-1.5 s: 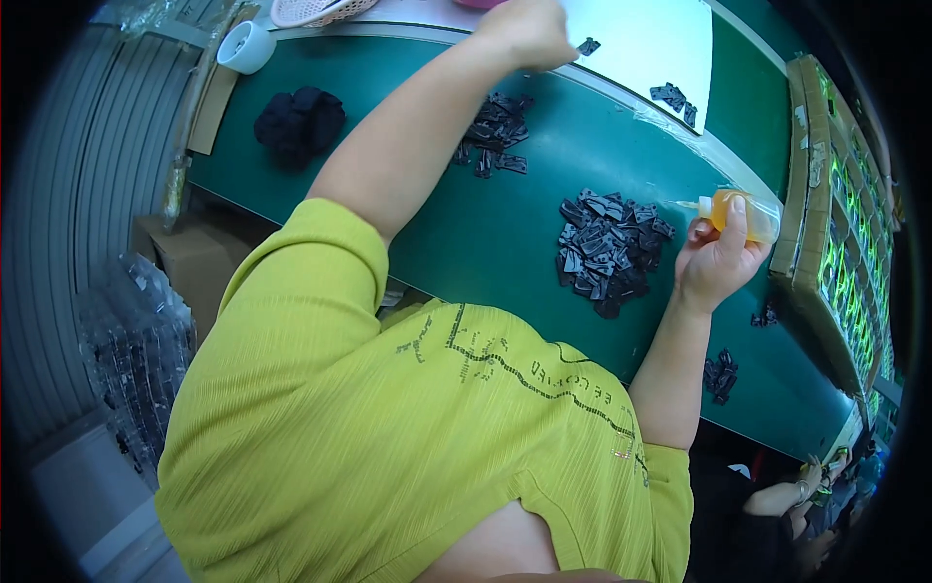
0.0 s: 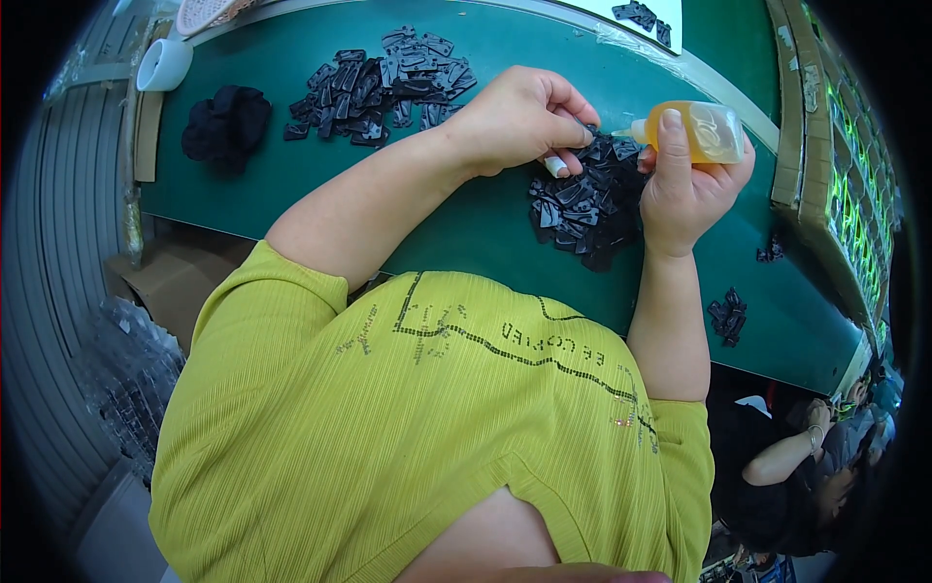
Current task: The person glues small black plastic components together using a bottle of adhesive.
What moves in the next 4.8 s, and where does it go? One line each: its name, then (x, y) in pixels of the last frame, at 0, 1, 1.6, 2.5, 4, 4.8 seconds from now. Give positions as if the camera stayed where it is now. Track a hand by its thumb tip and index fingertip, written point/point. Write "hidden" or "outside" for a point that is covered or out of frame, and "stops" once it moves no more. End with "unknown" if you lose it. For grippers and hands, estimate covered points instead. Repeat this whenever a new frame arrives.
squeeze bottle of amber glue: (692, 133) (685, 138) (671, 133) (727, 138) (693, 133) (668, 139)
right hand: (670, 118)/(708, 117) (664, 124)/(700, 116) (645, 121)/(690, 110) (726, 122)/(729, 124) (670, 118)/(709, 116) (638, 130)/(685, 114)

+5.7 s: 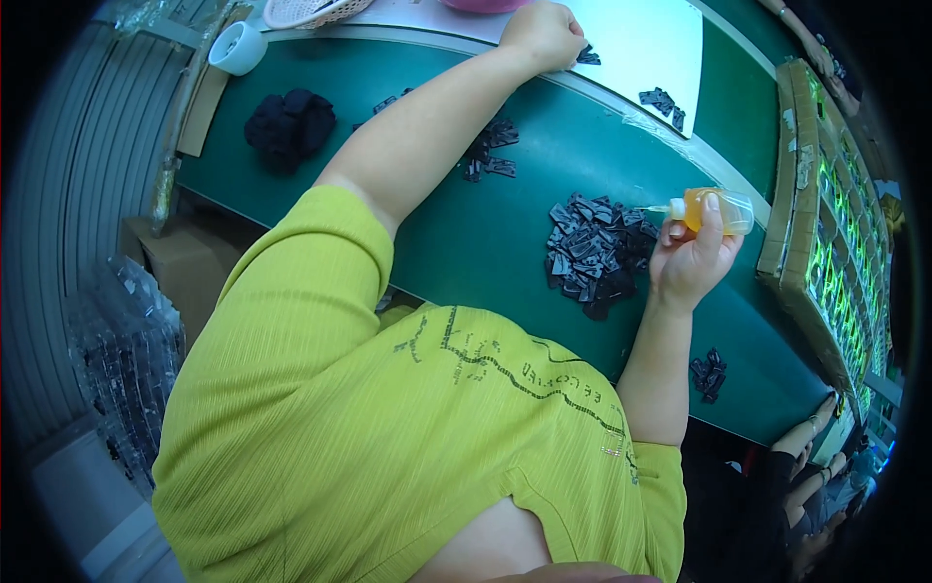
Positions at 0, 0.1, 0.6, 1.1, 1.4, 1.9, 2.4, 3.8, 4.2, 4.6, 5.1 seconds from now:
squeeze bottle of amber glue: (715, 211) (721, 216) (718, 217) (706, 213) (706, 215) (698, 208) (702, 216) (684, 216) (725, 223) (719, 216) (706, 217)
small black plastic piece: hidden hidden (546, 134) (611, 195) (609, 197) (628, 212) (615, 204) (615, 205) (614, 178) (585, 45) hidden
left hand: (582, 40)/(570, 39) (575, 43)/(563, 33) (539, 148)/(526, 135) (608, 194)/(611, 191) (603, 198)/(617, 191) (623, 215)/(631, 207) (612, 208)/(615, 198) (614, 206)/(614, 195) (613, 176)/(616, 167) (577, 60)/(568, 56) (532, 176)/(536, 161)
right hand: (716, 197)/(719, 197) (719, 201)/(722, 200) (715, 201)/(720, 202) (700, 197)/(717, 200) (698, 199)/(716, 200) (704, 199)/(693, 192) (691, 200)/(721, 200) (667, 202)/(703, 196) (720, 206)/(726, 206) (719, 204)/(722, 204) (700, 202)/(711, 203)

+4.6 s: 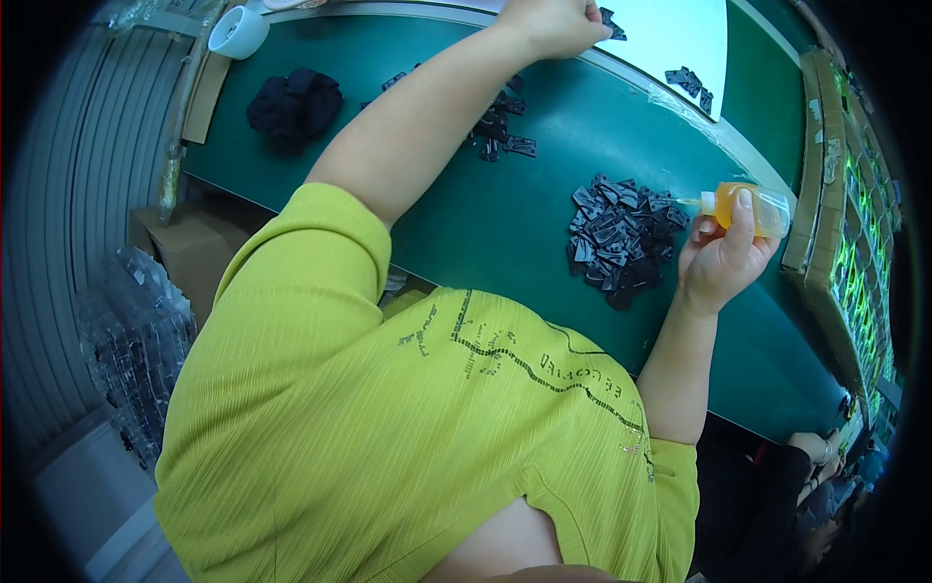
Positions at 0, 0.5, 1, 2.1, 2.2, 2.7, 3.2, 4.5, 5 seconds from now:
squeeze bottle of amber glue: (748, 210) (735, 211) (718, 204) (702, 209) (701, 209) (731, 206) (743, 206) (710, 203) (705, 201)
small black plastic piece: hidden (574, 163) (625, 189) (626, 191) (626, 191) (624, 186) (600, 17) hidden hidden
left hand: (599, 37)/(589, 33) (553, 159)/(556, 142) (619, 194)/(626, 181) (621, 193)/(624, 180) (621, 194)/(624, 181) (621, 188)/(625, 177) (590, 33)/(582, 29) (615, 201)/(619, 193) (615, 203)/(619, 194)
right hand: (749, 198)/(752, 198) (730, 194)/(740, 196) (702, 188)/(737, 190) (682, 197)/(722, 188) (678, 198)/(720, 189) (720, 192)/(740, 191) (741, 194)/(747, 194) (688, 190)/(727, 188) (683, 188)/(722, 187)

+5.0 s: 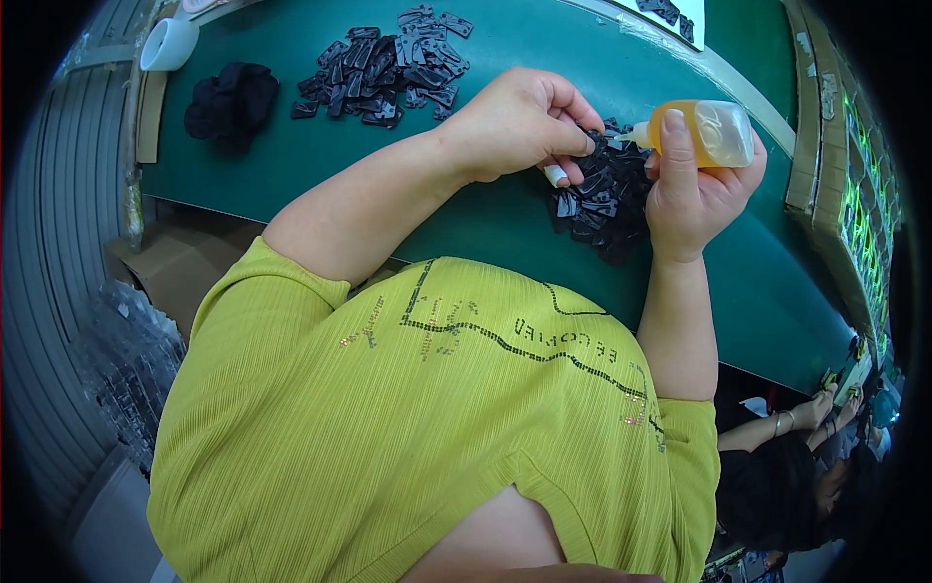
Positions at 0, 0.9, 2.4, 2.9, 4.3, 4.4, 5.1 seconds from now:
squeeze bottle of amber glue: (698, 134) (685, 140) (730, 138) (726, 140) (701, 139) (700, 143) (688, 138)
small black plastic piece: hidden hidden hidden (588, 113) (598, 129) stops
left hand: (593, 144)/(596, 133) (597, 135)/(597, 130) (471, 29)/(461, 13) (589, 127)/(590, 112) (595, 136)/(597, 124) stops
right hand: (670, 120)/(715, 116) (654, 132)/(700, 116) (720, 121)/(733, 120) (715, 122)/(733, 124) (684, 128)/(719, 119) (678, 133)/(716, 122) (659, 131)/(706, 113)

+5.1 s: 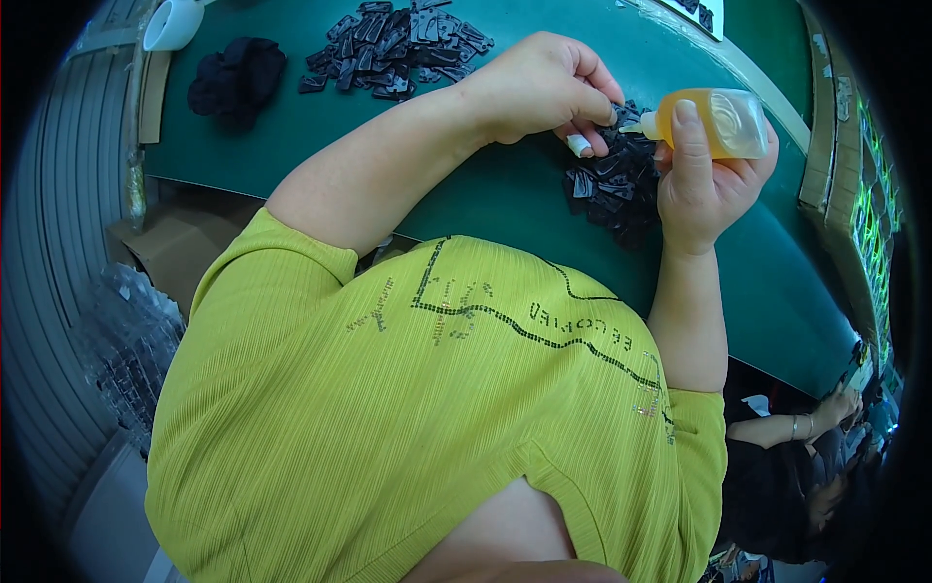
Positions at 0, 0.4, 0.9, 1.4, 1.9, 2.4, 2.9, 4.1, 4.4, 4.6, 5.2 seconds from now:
squeeze bottle of amber glue: (709, 122) (704, 116) (756, 129) (759, 130) (735, 117) (728, 118) (724, 117) (705, 120) (746, 126) (766, 142) (759, 135)
small black plastic piece: (620, 112) (619, 107) outside hidden hidden hidden hidden hidden hidden hidden hidden
small black plastic piece: hidden hidden hidden hidden hidden (617, 108) (618, 113) (626, 114) (622, 108) (609, 69) hidden
left hand: (615, 116)/(616, 105) (615, 113)/(616, 102) outside (483, 40)/(484, 12) (566, 71)/(566, 50) (616, 114)/(620, 104) (616, 119)/(619, 109) (622, 115)/(622, 107) (621, 109)/(622, 101) (613, 55)/(615, 48) (477, 25)/(475, 7)
right hand: (681, 113)/(726, 100) (675, 106)/(721, 94) (755, 106)/(755, 108) (750, 105)/(762, 110) (736, 107)/(747, 109) (708, 101)/(745, 103) (703, 100)/(738, 99) (679, 107)/(723, 98) (736, 106)/(752, 105) (764, 125)/(763, 122) (757, 115)/(759, 114)

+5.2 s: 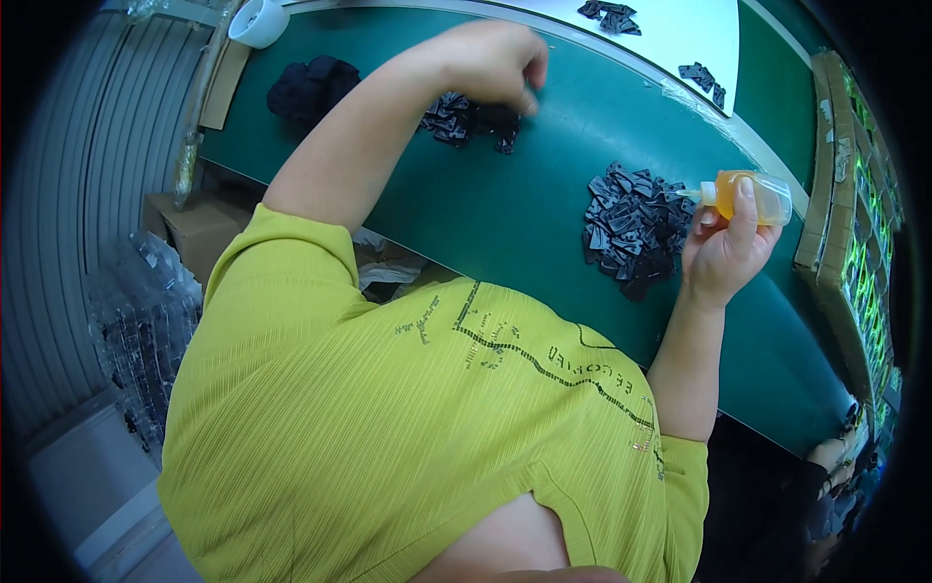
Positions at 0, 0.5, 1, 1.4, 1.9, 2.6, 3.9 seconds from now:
squeeze bottle of amber glue: (750, 198) (743, 192) (743, 192) (743, 195) (716, 190) (722, 192) (749, 192)
small black plastic piece: hidden hidden (512, 123) (573, 112) (626, 182) (628, 185) (630, 156)
left hand: (526, 93)/(527, 76) (510, 115)/(512, 94) (504, 119)/(505, 104) (562, 116)/(561, 104) (623, 185)/(623, 178) (626, 188)/(626, 182) (631, 147)/(632, 144)
right hand: (749, 181)/(752, 180) (742, 176)/(746, 179) (740, 176)/(746, 178) (738, 178)/(747, 181) (701, 179)/(731, 173) (703, 178)/(738, 175) (746, 177)/(746, 177)

